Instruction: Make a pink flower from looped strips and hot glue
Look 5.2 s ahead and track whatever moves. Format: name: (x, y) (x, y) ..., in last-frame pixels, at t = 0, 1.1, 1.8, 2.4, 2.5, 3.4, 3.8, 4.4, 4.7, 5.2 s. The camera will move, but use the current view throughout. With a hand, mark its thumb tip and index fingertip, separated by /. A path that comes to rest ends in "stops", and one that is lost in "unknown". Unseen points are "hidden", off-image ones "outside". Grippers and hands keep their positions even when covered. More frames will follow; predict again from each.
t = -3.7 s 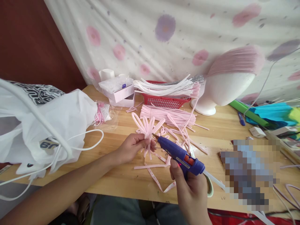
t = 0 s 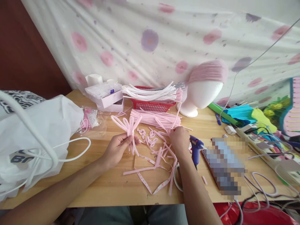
pink looped flower: (129, 127) (128, 128) (127, 130) (123, 129) (120, 128) (120, 129) (125, 132) (122, 131) (127, 132) (128, 132)
pink looped petal: hidden (146, 125) (142, 125) (145, 130) (142, 131) (145, 134) (145, 137) (146, 130) stops
left hand: (136, 136)/(138, 142) (135, 137)/(138, 142) (135, 139)/(134, 149) (133, 138)/(137, 140) (133, 137)/(136, 140) (134, 138)/(137, 139) (137, 142)/(141, 140) (136, 140)/(139, 139) (137, 142)/(137, 149) (138, 144)/(137, 151)
right hand: (173, 132)/(171, 134) (142, 139)/(141, 139) (138, 141)/(137, 142) (143, 143)/(141, 142) (143, 144)/(140, 144) (142, 146)/(139, 151) (140, 147)/(136, 151) (142, 145)/(140, 144) (140, 143)/(137, 142) (140, 143)/(137, 143)

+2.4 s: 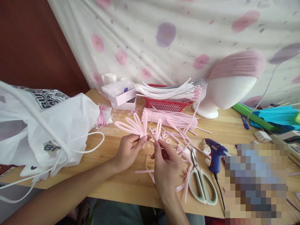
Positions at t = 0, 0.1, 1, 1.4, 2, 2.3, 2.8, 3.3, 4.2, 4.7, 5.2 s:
pink looped flower: (136, 128) (134, 127) (133, 127) (138, 130) (136, 129) (140, 130) stops
pink looped petal: (158, 130) (156, 131) (159, 134) (159, 137) (160, 130) (158, 128) (159, 129) stops
left hand: (146, 137)/(150, 140) (146, 136)/(149, 140) (147, 137)/(150, 139) (150, 142)/(155, 140) (149, 139)/(152, 139) (150, 142)/(150, 149) (151, 143)/(150, 151) (152, 143)/(155, 146) (152, 143)/(156, 142) (152, 143)/(155, 142) (149, 141)/(154, 141)
right hand: (157, 143)/(154, 142) (156, 145)/(153, 143) (156, 146)/(152, 151) (154, 147)/(150, 151) (156, 145)/(154, 144) (154, 143)/(151, 142) stops

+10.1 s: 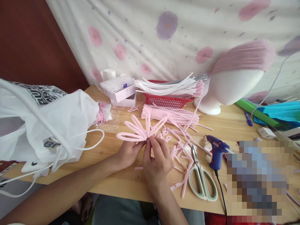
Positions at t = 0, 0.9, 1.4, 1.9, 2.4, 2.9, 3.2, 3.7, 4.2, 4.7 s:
pink looped flower: (141, 130) (141, 129) (141, 129) (142, 129) (141, 129) (142, 126) (141, 124) (136, 122) stops
pink looped petal: (159, 126) (159, 126) (159, 126) (159, 126) (159, 126) (160, 126) (158, 123) (151, 117) (151, 119) (149, 118)
left hand: (147, 138)/(152, 137) (146, 138)/(152, 139) (146, 138)/(152, 139) (147, 137)/(151, 139) (146, 137)/(152, 140) (147, 136)/(148, 145) (146, 135)/(145, 145) (143, 131)/(148, 134) (142, 133)/(147, 136) (140, 132)/(145, 137)
right hand: (151, 141)/(148, 137) (151, 141)/(147, 137) (151, 142)/(147, 137) (151, 142)/(147, 137) (151, 142)/(147, 137) (151, 142)/(148, 135) (150, 142)/(148, 134) (150, 141)/(147, 142) (155, 143)/(151, 142) (189, 153)/(189, 153)

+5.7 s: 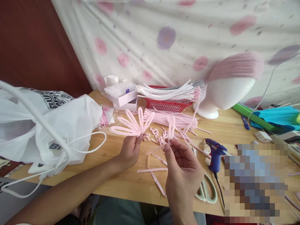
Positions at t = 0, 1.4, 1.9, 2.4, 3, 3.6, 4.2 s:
pink looped petal: (171, 128) (159, 132) (159, 132) (160, 133) (160, 132) (171, 139) (179, 148)
left hand: (141, 134)/(143, 142) (143, 136)/(150, 141) (143, 137)/(150, 143) (144, 138)/(151, 140) (145, 138)/(152, 140) (144, 136)/(146, 143) (142, 135)/(145, 141)
right hand: (166, 145)/(170, 143) (147, 140)/(148, 140) (147, 140)/(149, 139) (148, 140)/(148, 141) (148, 141)/(150, 140) (158, 146)/(159, 147) (171, 152)/(169, 154)

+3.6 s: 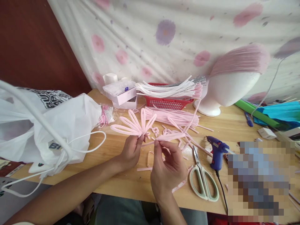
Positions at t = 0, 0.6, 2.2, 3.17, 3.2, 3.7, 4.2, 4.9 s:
blue hot glue gun: (217, 149) (217, 149) (217, 149) (237, 150) (238, 152) (187, 150) (222, 148) (208, 157)
pink looped petal: (171, 137) (179, 146) (173, 160) stops
right hand: (157, 145)/(159, 145) (171, 150)/(169, 153) (238, 190)/(235, 188) (221, 154)/(218, 153) (221, 156)/(216, 154) (179, 155)/(172, 153) (208, 153)/(208, 150) (196, 161)/(193, 157)

